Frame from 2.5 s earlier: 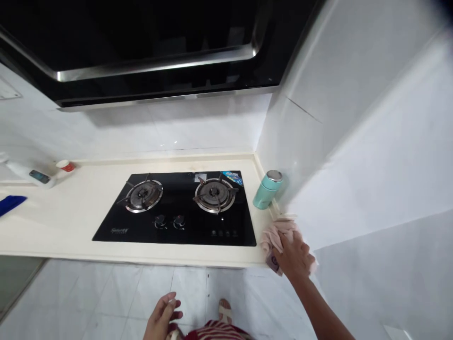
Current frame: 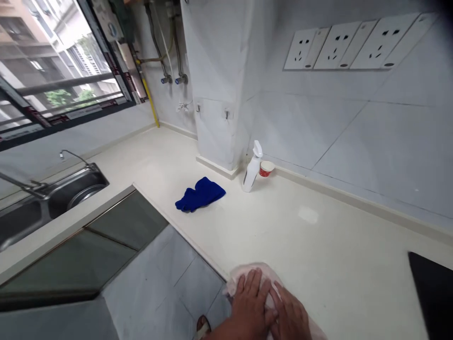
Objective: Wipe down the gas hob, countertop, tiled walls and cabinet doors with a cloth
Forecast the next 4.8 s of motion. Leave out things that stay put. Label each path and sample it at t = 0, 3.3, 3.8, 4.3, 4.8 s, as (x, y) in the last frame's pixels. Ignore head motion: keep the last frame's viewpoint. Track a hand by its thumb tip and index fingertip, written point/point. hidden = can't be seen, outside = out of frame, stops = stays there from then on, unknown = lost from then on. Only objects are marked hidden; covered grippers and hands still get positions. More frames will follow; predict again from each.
pale pink cloth: (260, 288) (16, 231) outside outside outside
right hand: (272, 313)/(271, 289) (23, 206)/(18, 228) outside/(2, 215) outside outside

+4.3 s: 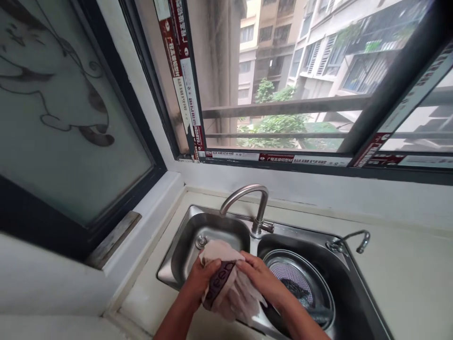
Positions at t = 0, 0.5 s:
pale pink cloth: (228, 281) (236, 249)
left hand: (220, 262)/(221, 253) (214, 250)/(213, 249)
right hand: (235, 263)/(233, 272) (227, 227)/(236, 239)

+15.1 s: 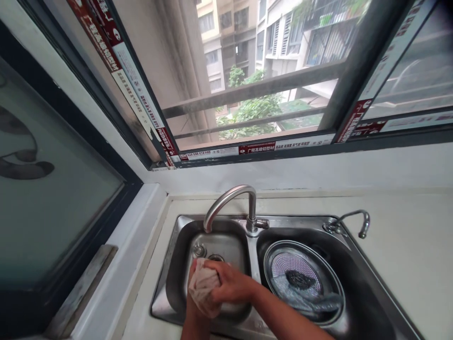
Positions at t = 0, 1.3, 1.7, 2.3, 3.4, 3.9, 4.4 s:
pale pink cloth: (204, 285) (226, 294) (227, 290) (228, 292) (242, 306) (238, 285) (239, 279)
right hand: (210, 300)/(201, 284) (219, 253)/(219, 250) (211, 260)/(215, 256) (231, 244)/(223, 240) (219, 267)/(225, 270) (218, 240)/(226, 249) (237, 245)/(226, 240)

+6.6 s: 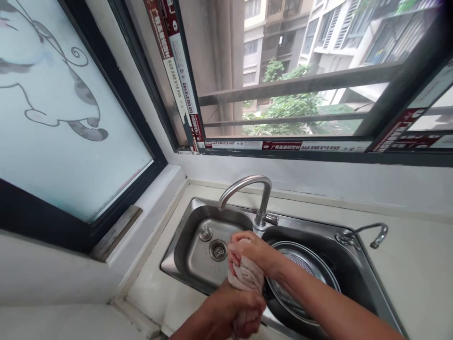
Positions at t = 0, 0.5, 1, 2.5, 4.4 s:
pale pink cloth: (246, 281) (238, 275) (253, 253) hidden hidden
right hand: (228, 250)/(241, 257) (222, 250)/(226, 256) (256, 237)/(257, 239) unknown

